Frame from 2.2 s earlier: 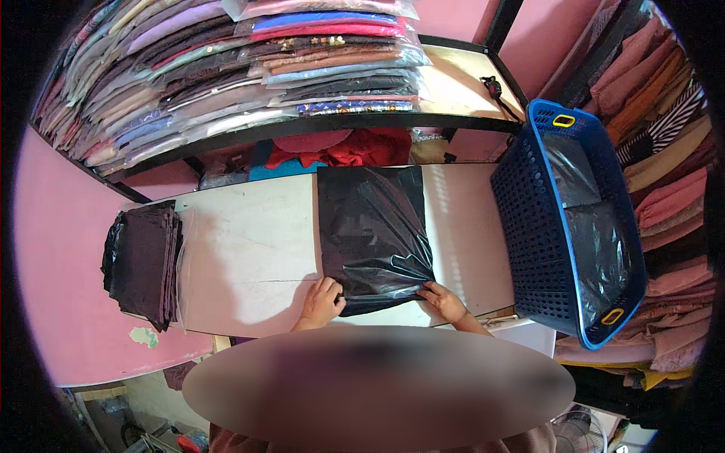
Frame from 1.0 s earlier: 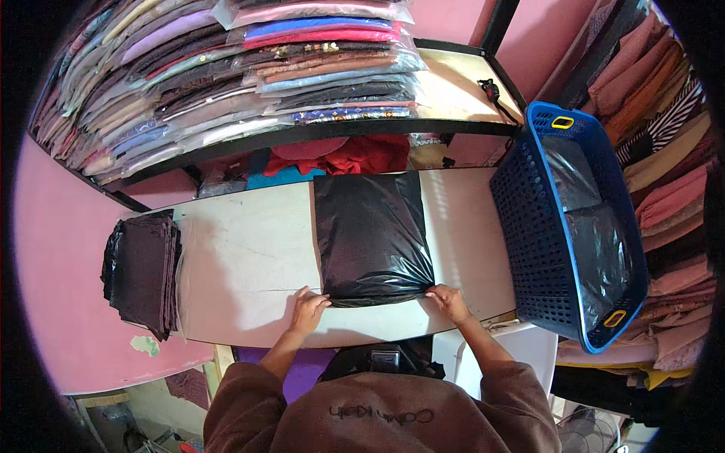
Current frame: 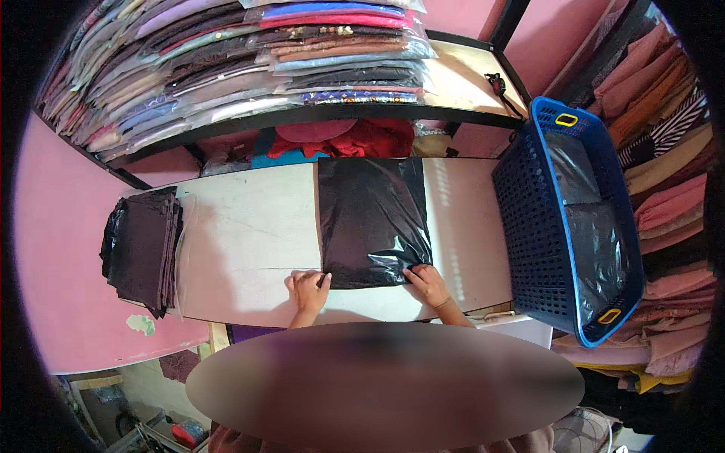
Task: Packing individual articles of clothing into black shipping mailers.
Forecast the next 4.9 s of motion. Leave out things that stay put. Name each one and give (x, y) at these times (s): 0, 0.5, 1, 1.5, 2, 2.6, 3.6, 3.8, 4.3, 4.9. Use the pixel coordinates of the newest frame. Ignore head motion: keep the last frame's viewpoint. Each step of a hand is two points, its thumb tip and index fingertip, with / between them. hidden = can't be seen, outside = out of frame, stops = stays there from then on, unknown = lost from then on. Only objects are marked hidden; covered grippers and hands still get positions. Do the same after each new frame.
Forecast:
black plastic mailer: (374, 222) (375, 221) (374, 220) (381, 216) (399, 235) (401, 255) (587, 136) (614, 146) (571, 197) (566, 191)
left hand: (328, 277)/(321, 279) (353, 298)/(361, 287) (330, 286)/(334, 279) (300, 230)/(294, 218) (360, 189)/(354, 172) (363, 189)/(362, 191) (481, 107)/(477, 105) (537, 149)/(530, 140) (547, 154)/(533, 144) (565, 199)/(557, 145)
right hand: (412, 283)/(405, 269) (416, 289)/(412, 272) (418, 280)/(415, 266) (446, 252)/(446, 246) (464, 211)/(463, 220) (450, 213)/(452, 217) (653, 127)/(654, 122) (682, 150)/(683, 146) (617, 214)/(618, 218) (613, 201)/(604, 217)

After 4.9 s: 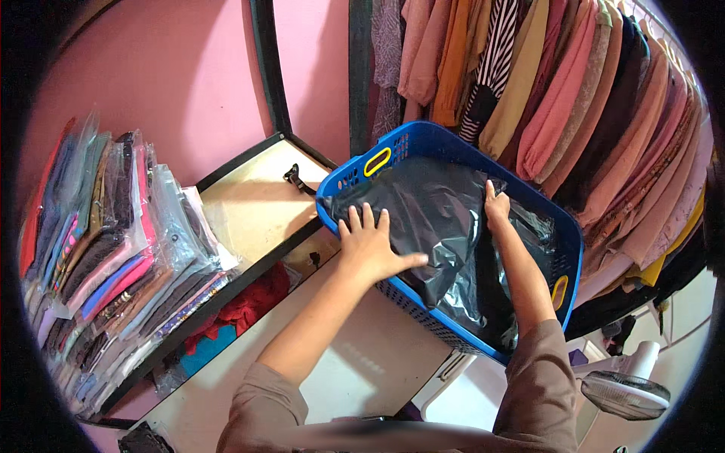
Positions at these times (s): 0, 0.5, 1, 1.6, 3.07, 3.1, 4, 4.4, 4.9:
black plastic mailer: (428, 226) (427, 219) (446, 217) (448, 241) stops
black plastic mailer: outside outside outside outside outside outside outside outside (195, 448)
left hand: (420, 256)/(379, 205) (413, 276)/(373, 209) (407, 273)/(367, 206) (346, 270)/(336, 259) outside outside outside outside outside/(190, 442)
right hand: (488, 179)/(491, 199) (434, 217)/(464, 187) (408, 277)/(424, 227) (441, 309)/(428, 299) (342, 393)/(343, 370) (342, 394)/(344, 371) (350, 390)/(354, 369) (297, 397)/(292, 375) (234, 437)/(243, 416)

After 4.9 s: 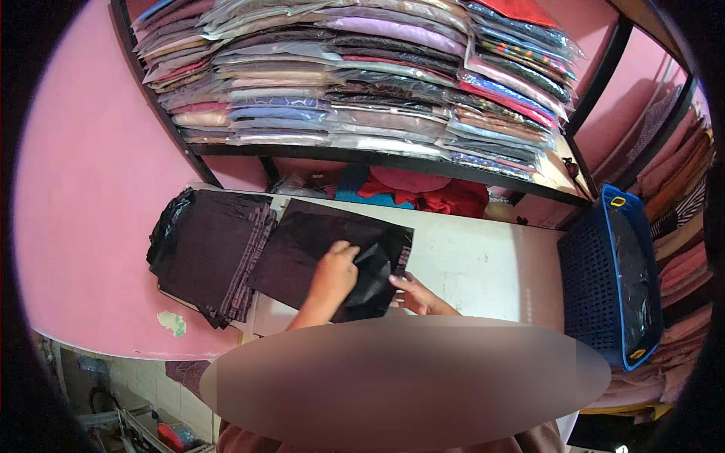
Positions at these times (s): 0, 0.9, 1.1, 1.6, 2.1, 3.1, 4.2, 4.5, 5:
black plastic mailer: (332, 258) (417, 281) stops
bagged red and navy garments: (515, 10) (515, 10) (515, 10) (515, 10) (515, 10) outside (659, 152) (594, 233) (508, 296)
left hand: (348, 262)/(356, 248) (371, 320)/(356, 294) (368, 323)/(349, 299) (394, 319)/(358, 290) (394, 319)/(359, 290) unknown
right hand: (391, 279)/(395, 272) (447, 308)/(464, 287) (437, 315)/(447, 292) (451, 292)/(461, 268) (518, 65)/(520, 38) (519, 32)/(505, 7) (693, 216)/(698, 198) (628, 264)/(627, 240) (503, 334)/(506, 316)

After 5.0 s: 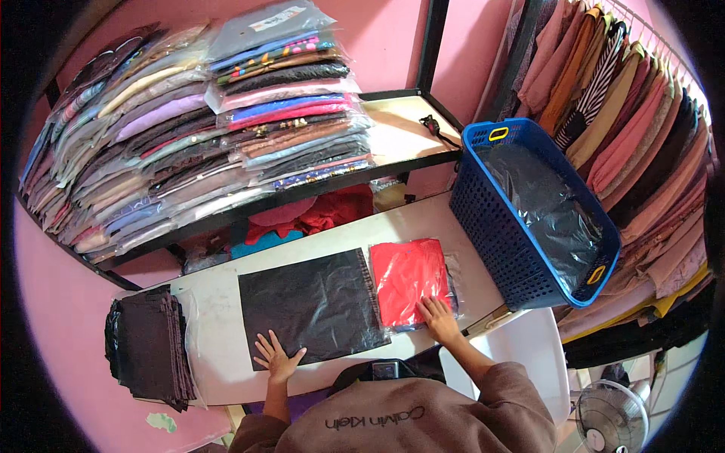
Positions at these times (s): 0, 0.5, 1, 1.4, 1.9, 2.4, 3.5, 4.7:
black plastic mailer: (313, 309) (313, 309) (313, 309) (313, 309) (313, 309) (313, 309) (313, 309) (327, 285)
bagged red and navy garments: (410, 282) (407, 285) (415, 291) (427, 292) (421, 290) (423, 294) (430, 309) (440, 300)
right hand: (425, 319)/(419, 302) (436, 296)/(446, 291) (446, 295)/(464, 287) (440, 319)/(439, 325) (426, 285)/(425, 264) (416, 289)/(405, 264) (420, 331)/(410, 297) (437, 313)/(435, 285)

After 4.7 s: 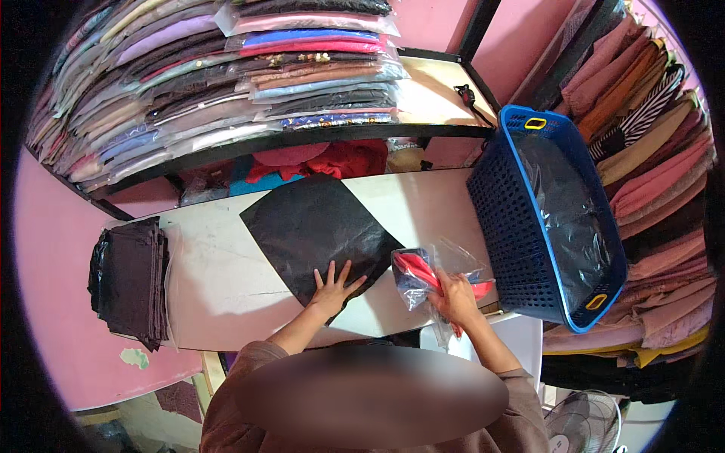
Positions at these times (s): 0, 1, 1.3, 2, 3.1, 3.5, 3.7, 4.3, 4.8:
black plastic mailer: (321, 241) (312, 237) (314, 240) (321, 240) (308, 234) (305, 232) (310, 231) (351, 221) (359, 218)
bagged red and navy garments: (436, 285) (412, 290) (431, 294) (450, 281) (379, 291) (385, 293) (394, 298) (401, 302) (402, 299)
left hand: (338, 294)/(361, 277) (335, 294)/(350, 280) (334, 296)/(353, 281) (360, 300)/(384, 274) (336, 258)/(339, 251) (346, 261)/(352, 253) (355, 262)/(361, 254) (374, 269)/(381, 262) (361, 266)/(364, 246)
right hand: (430, 298)/(434, 267) (394, 286)/(398, 270) (414, 284)/(425, 268) (438, 276)/(449, 259) (370, 303)/(367, 276) (364, 295)/(365, 272) (366, 281)/(375, 267) (373, 275)/(381, 277) (379, 258)/(386, 258)

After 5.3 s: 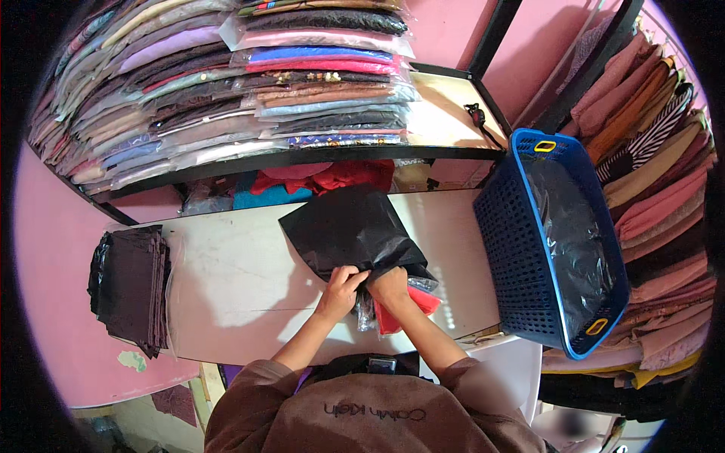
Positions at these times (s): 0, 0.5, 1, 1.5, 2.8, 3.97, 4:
black plastic mailer: (353, 236) (350, 237) (364, 237) (363, 237) (392, 219) (373, 270) (373, 269)
bagged red and navy garments: (399, 308) (391, 312) (379, 312) (381, 312) (388, 236) hidden hidden
left hand: (350, 288)/(366, 273) (347, 308)/(356, 291) (327, 297)/(319, 278) (324, 301)/(321, 298) (312, 220)/(305, 229) (348, 358)/(361, 338) (349, 359)/(361, 338)
right hand: (368, 277)/(376, 277) (383, 286)/(382, 266) (410, 296)/(414, 286) (418, 289)/(426, 269) (460, 233)/(465, 240) (373, 343)/(371, 323) (373, 343)/(373, 323)

